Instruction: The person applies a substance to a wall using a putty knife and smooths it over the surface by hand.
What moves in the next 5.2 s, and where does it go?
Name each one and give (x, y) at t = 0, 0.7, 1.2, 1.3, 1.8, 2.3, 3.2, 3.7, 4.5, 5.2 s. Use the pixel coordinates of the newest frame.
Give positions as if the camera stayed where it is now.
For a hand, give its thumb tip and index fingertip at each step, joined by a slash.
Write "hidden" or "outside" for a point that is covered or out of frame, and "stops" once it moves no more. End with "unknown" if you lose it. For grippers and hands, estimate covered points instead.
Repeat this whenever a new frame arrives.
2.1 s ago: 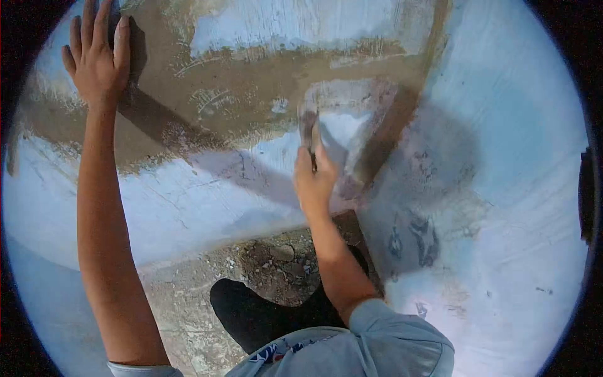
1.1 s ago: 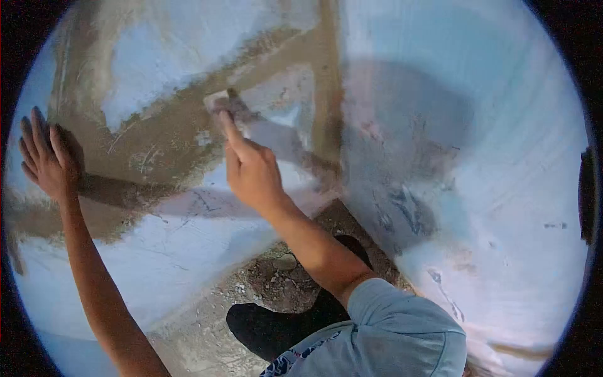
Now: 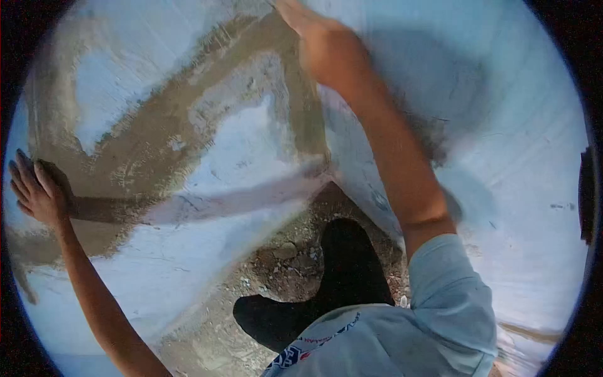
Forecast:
small metal putty knife: (277, 5) (283, 16) (287, 24) (298, 74) (295, 75) (297, 52) (310, 101) (300, 58) (305, 72) (301, 80)
left hand: (40, 167)/(22, 156) (43, 170)/(30, 167) (45, 180)/(38, 158) (44, 180)/(36, 159) (40, 172)/(28, 158) (37, 162)/(20, 154) unknown
right hand: (312, 43)/(288, 10) (308, 49)/(291, 27) (313, 59)/(287, 39) (317, 88)/(295, 69) (312, 83)/(288, 63) (317, 74)/(289, 51) (323, 106)/(303, 87) (312, 75)/(299, 56) (326, 108)/(307, 82) (314, 108)/(296, 80)

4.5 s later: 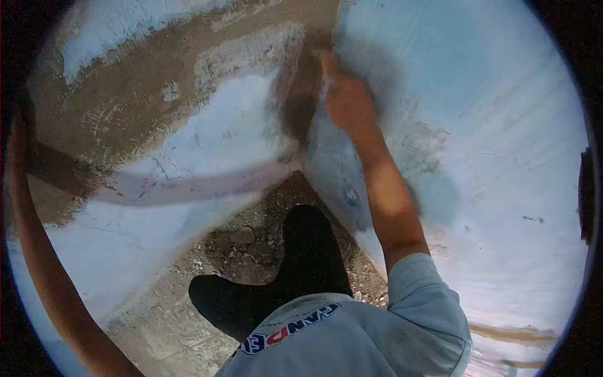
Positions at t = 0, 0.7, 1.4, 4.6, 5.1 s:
small metal putty knife: (323, 57) (316, 63) (301, 132) hidden hidden
right hand: (334, 95)/(322, 66) (319, 92)/(312, 61) (311, 143)/(300, 118) unknown

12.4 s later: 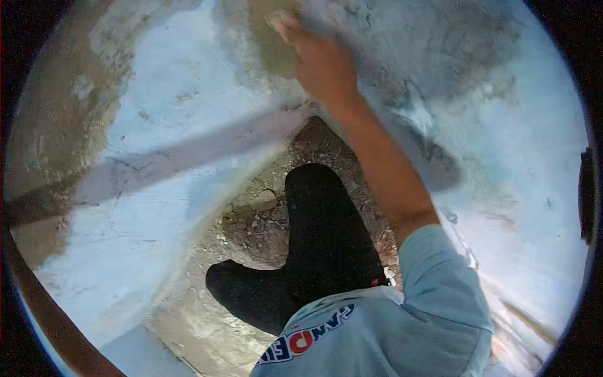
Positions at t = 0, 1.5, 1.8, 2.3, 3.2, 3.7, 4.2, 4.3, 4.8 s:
small metal putty knife: (283, 25) (350, 183) (361, 196) (379, 193) outside hidden hidden hidden hidden
right hand: (301, 33)/outside (349, 193)/(349, 178) (362, 209)/(362, 195) (378, 204)/(381, 192) (263, 3)/outside unknown

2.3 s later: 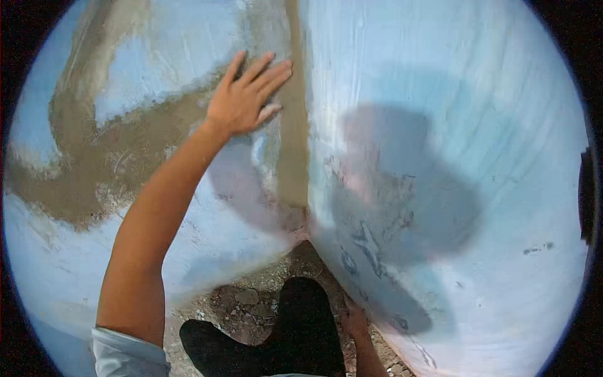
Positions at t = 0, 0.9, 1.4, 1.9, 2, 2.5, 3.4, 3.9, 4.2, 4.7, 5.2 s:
small metal putty knife: (345, 305) (285, 146) (277, 79) (268, 77) (261, 80) (269, 84) (266, 74) (255, 76) (260, 82) (267, 78) (257, 55)
left hand: (280, 111)/(289, 73) (140, 101)/(142, 67) stops
right hand: (343, 314)/(347, 305) (286, 174)/(291, 144) (277, 98)/(281, 74) (269, 93)/(271, 73) (267, 94)/(268, 77) (267, 96)/(269, 80) (269, 89)/(269, 70) (260, 89)/(259, 73) (268, 96)/(266, 79) (266, 88)/(266, 70) (260, 75)/(262, 58)

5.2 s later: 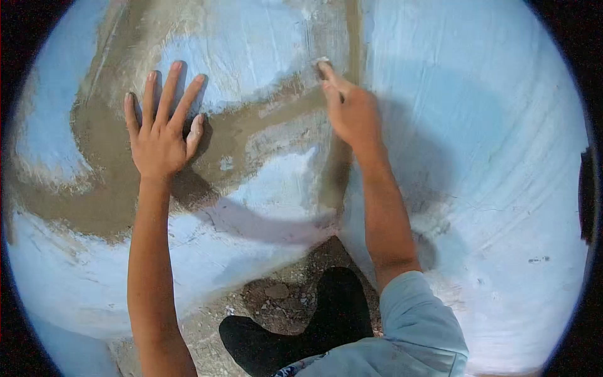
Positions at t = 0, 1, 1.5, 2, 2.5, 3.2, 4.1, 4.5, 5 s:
small metal putty knife: (324, 72) (341, 92) (304, 103) (319, 100) (302, 76) (299, 108) (298, 108) (299, 99) (302, 110)
right hand: (329, 94)/(327, 75) (344, 102)/(339, 83) (314, 118)/(309, 98) (318, 114)/(316, 92) (308, 91)/(303, 72) (307, 121)/(304, 100) (303, 124)/(301, 104) (303, 117)/(300, 97) (300, 115)/(296, 93)

